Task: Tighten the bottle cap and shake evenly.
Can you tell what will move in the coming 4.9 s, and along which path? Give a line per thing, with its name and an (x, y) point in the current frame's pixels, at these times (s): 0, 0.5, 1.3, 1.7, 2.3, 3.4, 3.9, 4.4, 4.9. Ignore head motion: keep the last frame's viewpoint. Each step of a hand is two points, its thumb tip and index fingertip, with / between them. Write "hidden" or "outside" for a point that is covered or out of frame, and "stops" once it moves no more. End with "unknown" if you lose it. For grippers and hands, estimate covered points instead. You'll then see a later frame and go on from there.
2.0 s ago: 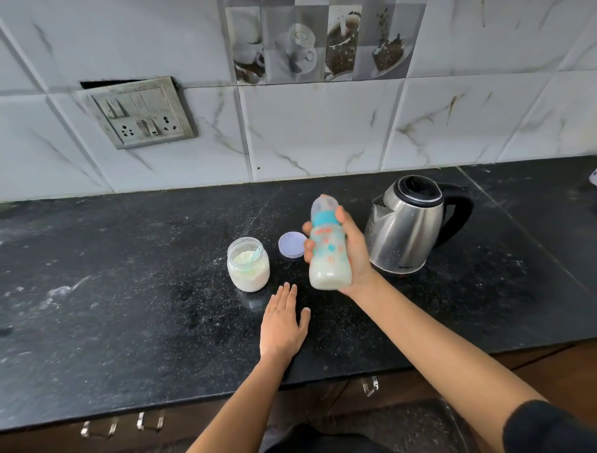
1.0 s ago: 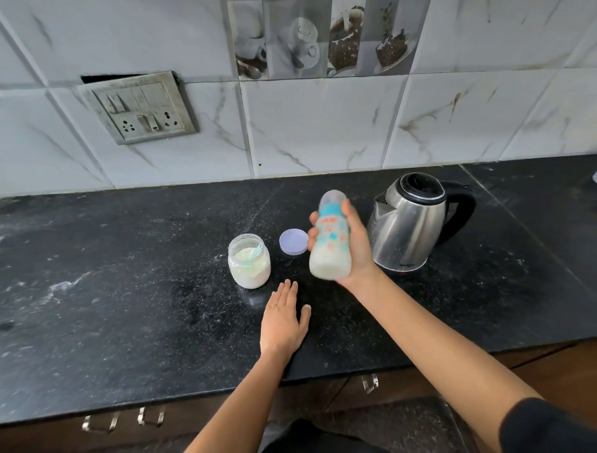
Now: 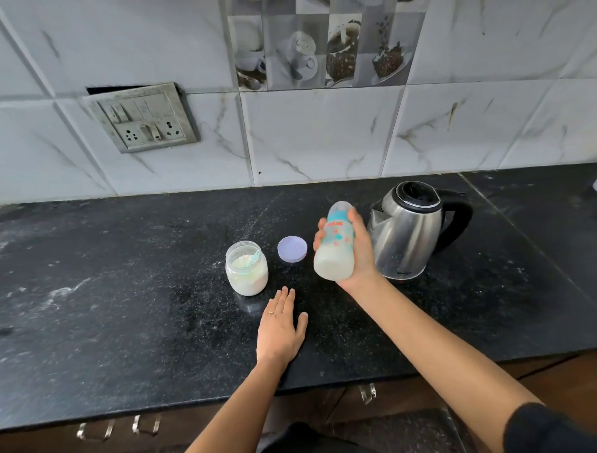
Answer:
baby bottle with blue collar: (337, 242) (330, 264) (342, 242) (331, 250) (334, 244) (322, 264) (338, 238) (330, 263) (335, 238)
right hand: (343, 209)/(323, 219) (333, 224)/(312, 232) (349, 207)/(331, 212) (334, 214)/(313, 220) (338, 210)/(316, 221) (322, 222)/(299, 239) (346, 206)/(324, 215) (328, 223)/(308, 233) (343, 204)/(322, 215)

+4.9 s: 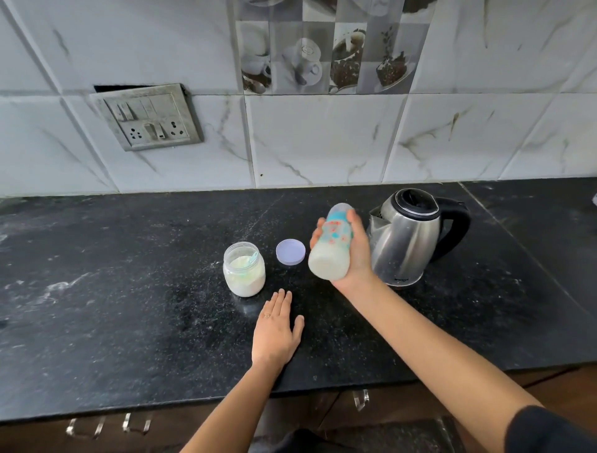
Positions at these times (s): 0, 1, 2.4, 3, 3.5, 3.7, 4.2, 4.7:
baby bottle with blue collar: (333, 242) (327, 245) (314, 275) (318, 263) (321, 247) (313, 267) (323, 246) (318, 272)
right hand: (341, 208)/(320, 219) (334, 212)/(312, 224) (313, 233)/(290, 248) (319, 222)/(297, 234) (326, 210)/(304, 222) (314, 226)/(290, 237) (330, 210)/(309, 220) (320, 231)/(296, 247)

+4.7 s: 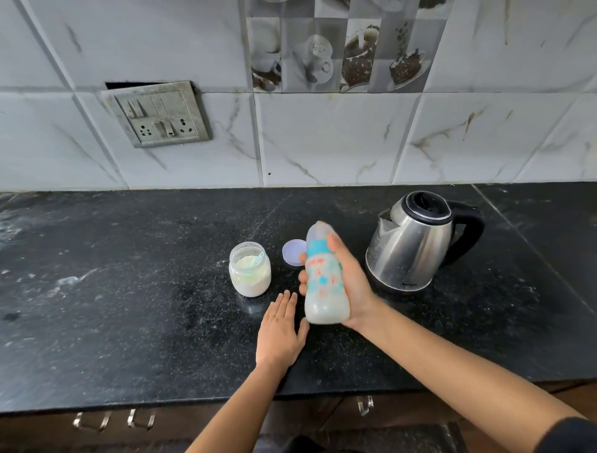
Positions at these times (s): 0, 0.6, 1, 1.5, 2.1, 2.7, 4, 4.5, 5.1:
baby bottle with blue collar: (325, 276) (316, 266) (314, 269) (324, 265) (334, 258) (333, 249) (330, 249) (324, 245) (319, 239)
right hand: (327, 234)/(303, 249) (314, 223)/(295, 237) (313, 228)/(293, 238) (331, 226)/(308, 241) (341, 221)/(318, 233) (341, 214)/(318, 228) (340, 214)/(317, 227) (332, 221)/(306, 231) (316, 215)/(302, 208)

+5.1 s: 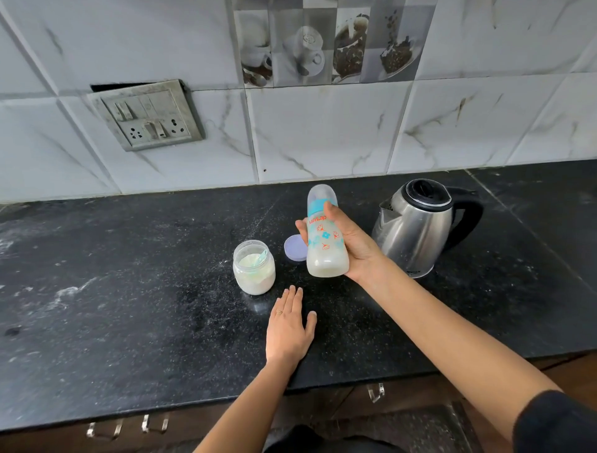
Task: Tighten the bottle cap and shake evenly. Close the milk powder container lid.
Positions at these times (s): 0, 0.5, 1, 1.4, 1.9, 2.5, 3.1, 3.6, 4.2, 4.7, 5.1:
baby bottle with blue collar: (325, 234) (328, 240) (337, 268) (332, 271) (329, 275) stops
round lavender jar lid: (298, 248) (298, 248) (298, 248) (298, 248) (297, 249) (269, 212) (248, 251) stops
left hand: (312, 307)/(297, 283) (312, 309)/(298, 285) (312, 309)/(297, 285) (312, 309)/(297, 285) (275, 280)/(225, 261) (268, 281)/(232, 251) (265, 280)/(238, 253) (265, 282)/(238, 255) (264, 284)/(238, 257) (271, 280)/(242, 253) (271, 279)/(242, 253)
right hand: (324, 209)/(305, 203) (326, 238)/(321, 209) (341, 277)/(331, 249) (338, 277)/(321, 248) (295, 259)/(284, 227) (255, 214)/(271, 197) (255, 272)/(247, 231) (255, 271)/(250, 244) (252, 271)/(247, 242) (249, 275)/(254, 244) (255, 277)/(252, 242)

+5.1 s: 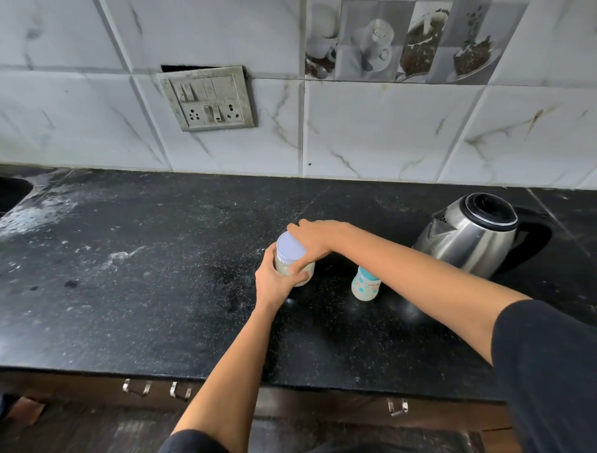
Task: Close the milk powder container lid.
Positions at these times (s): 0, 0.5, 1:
right hand: (294, 270)/(294, 234) (315, 244)/(279, 252) (280, 248)/(316, 241)

